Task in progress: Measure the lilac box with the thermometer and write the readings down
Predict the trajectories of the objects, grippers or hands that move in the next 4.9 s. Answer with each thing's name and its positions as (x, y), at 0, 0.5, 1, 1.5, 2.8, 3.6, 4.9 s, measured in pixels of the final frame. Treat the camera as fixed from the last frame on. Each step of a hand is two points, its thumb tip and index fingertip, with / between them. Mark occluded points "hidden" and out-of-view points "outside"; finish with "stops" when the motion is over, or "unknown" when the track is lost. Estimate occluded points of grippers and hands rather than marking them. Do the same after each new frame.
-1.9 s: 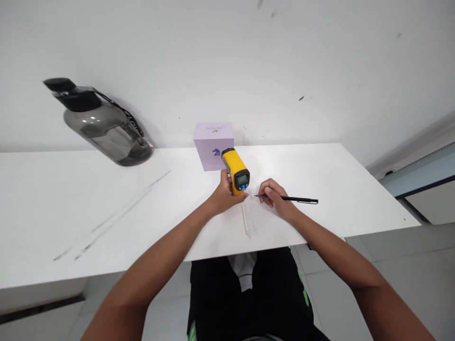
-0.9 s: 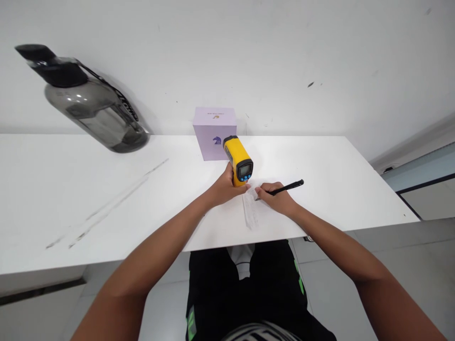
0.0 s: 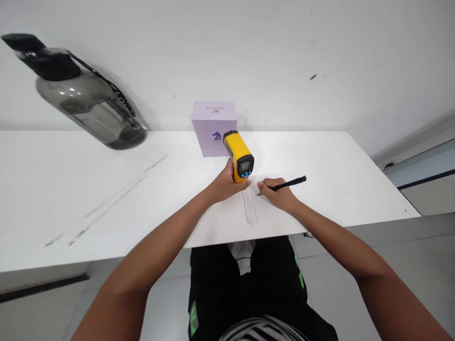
yellow infrared thermometer: (239, 156) (240, 156) (239, 157) (240, 157) (272, 158) (248, 166) (250, 163)
lilac box: (214, 128) (214, 128) (214, 128) (214, 128) (214, 128) hidden (223, 142)
black pen: (283, 186) (284, 185) (290, 186) (266, 181) hidden (250, 177) (250, 177)
left hand: (250, 181)/(243, 167) (250, 181)/(244, 168) (251, 182)/(246, 175) (251, 182)/(246, 172) (239, 174)/(228, 148) unknown
right hand: (257, 183)/(270, 194) (258, 182)/(271, 194) (262, 179)/(267, 192) (269, 174)/(267, 163) (248, 168)/(256, 149) (236, 177)/(243, 163) (238, 173)/(241, 171)

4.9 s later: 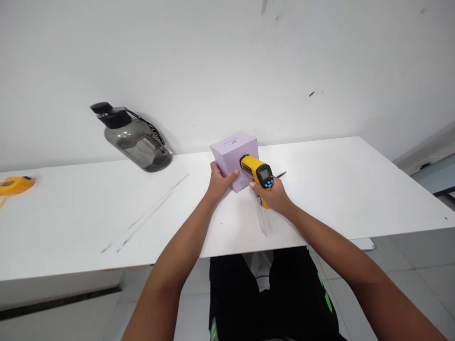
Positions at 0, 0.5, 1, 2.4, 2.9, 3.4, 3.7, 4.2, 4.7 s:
yellow infrared thermometer: (259, 175) (259, 176) (277, 162) (276, 164) (275, 163) (274, 163) (272, 164) (268, 171) (268, 171)
lilac box: (234, 159) (234, 160) (222, 153) stops
left hand: (237, 171)/(223, 163) (238, 170)/(223, 163) (232, 167)/(209, 161) stops
right hand: (249, 185)/(252, 183) (249, 185)/(252, 182) (263, 172)/(273, 168) (262, 172)/(271, 169) (261, 173)/(270, 168) (260, 174)/(269, 168) (259, 175)/(268, 170) (254, 183)/(264, 173) (253, 185)/(265, 174)

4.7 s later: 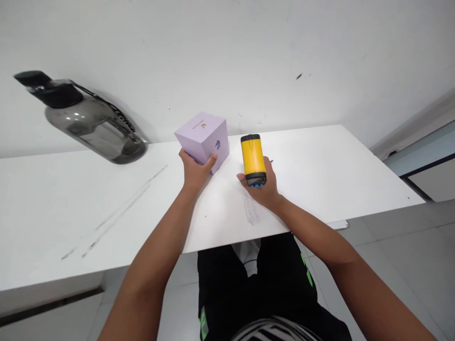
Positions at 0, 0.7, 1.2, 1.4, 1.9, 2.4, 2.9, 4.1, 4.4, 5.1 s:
yellow infrared thermometer: (253, 160) (258, 153) (231, 172) (228, 172) (234, 165) (232, 158) stops
black pen: (271, 161) (271, 161) (271, 161) (271, 161) (277, 141) (279, 184) (278, 186) (279, 184) (280, 184) (283, 177)
left hand: (216, 156)/(191, 147) (216, 156)/(189, 143) (252, 194)/(247, 177) (250, 190)/(247, 180) (248, 182)/(235, 173) (248, 178)/(236, 174) stops
right hand: (238, 175)/(251, 163) (244, 165)/(253, 159) (228, 195)/(232, 157) (245, 190)/(234, 158) (274, 149)/(272, 151) (254, 183)/(262, 196) (253, 188)/(263, 199) (254, 185)/(265, 197) (256, 184)/(267, 197) (260, 172)/(262, 188)

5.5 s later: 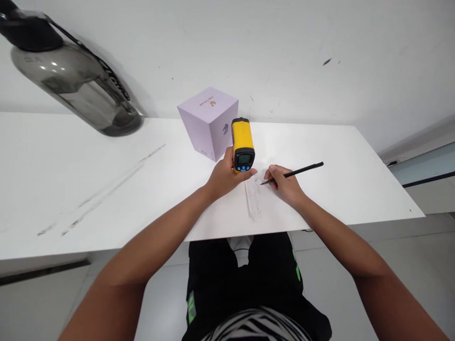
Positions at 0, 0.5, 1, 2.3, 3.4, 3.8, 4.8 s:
yellow infrared thermometer: (242, 145) (242, 145) (243, 145) (243, 145) (243, 145) (243, 145) (258, 156)
black pen: (292, 173) (290, 174) (287, 173) (293, 181) (262, 168) (264, 179) (264, 179)
left hand: (255, 171)/(242, 161) (255, 172)/(243, 161) (256, 171)/(243, 160) (257, 173)/(241, 155) (252, 170)/(241, 153) (255, 174)/(244, 151) (224, 141)/(196, 129)
right hand: (269, 164)/(265, 180) (268, 165)/(265, 180) (266, 165)/(264, 179) (271, 162)/(265, 165) (271, 161)/(276, 152) (266, 168)/(274, 150) (247, 162)/(247, 160)

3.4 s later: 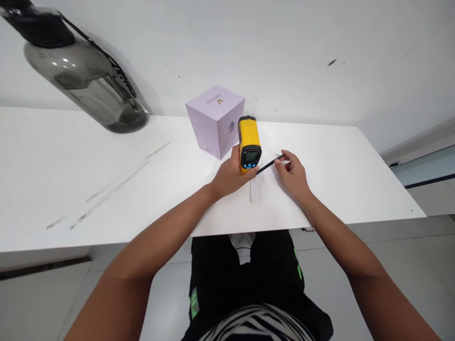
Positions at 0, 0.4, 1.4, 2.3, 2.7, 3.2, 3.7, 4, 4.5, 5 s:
yellow infrared thermometer: (249, 143) (249, 143) (264, 154) (265, 155) (264, 155) (264, 156) (271, 145) (278, 141) stops
lilac box: (215, 120) (215, 120) (219, 124) (232, 130) (233, 132) (233, 132) (232, 130) (223, 123) stops
black pen: (270, 164) (274, 174) stops
left hand: (257, 167)/(246, 151) (261, 172)/(249, 149) (230, 139)/(202, 127) (237, 146)/(215, 130) (238, 147)/(215, 130) (238, 147)/(216, 130) (239, 146)/(213, 128) (234, 145)/(200, 124) stops
right hand: (276, 160)/(280, 151) (270, 166)/(278, 149) (253, 159)/(253, 158) (254, 166)/(254, 162) (251, 168)/(251, 160) (251, 167)/(249, 160) (256, 157)/(264, 156) (262, 152)/(272, 154) stops

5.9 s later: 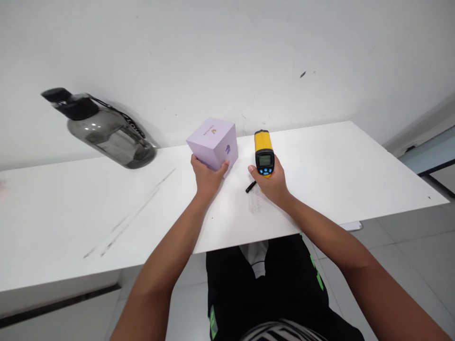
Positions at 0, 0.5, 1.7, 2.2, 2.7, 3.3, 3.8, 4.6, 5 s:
yellow infrared thermometer: (264, 153) (263, 155) (259, 164) (258, 164) (258, 164) (258, 165) (261, 163) (251, 164) (237, 155)
lilac box: (213, 144) (214, 145) (213, 145) (213, 145) (213, 145) (212, 143) (203, 143) stops
left hand: (228, 163)/(199, 151) (228, 163)/(200, 151) (227, 163)/(199, 151) (227, 162)/(199, 151) (227, 162)/(199, 151) (225, 161)/(197, 149) (218, 158)/(188, 149) (255, 187)/(246, 165) (243, 174)/(229, 158)
right hand: (251, 167)/(261, 165) (250, 168)/(260, 165) (260, 166)/(257, 170) (259, 166)/(254, 170) (258, 166)/(254, 169) (271, 160)/(256, 170) (271, 163)/(257, 171) (268, 169)/(240, 168) (265, 167)/(261, 164)

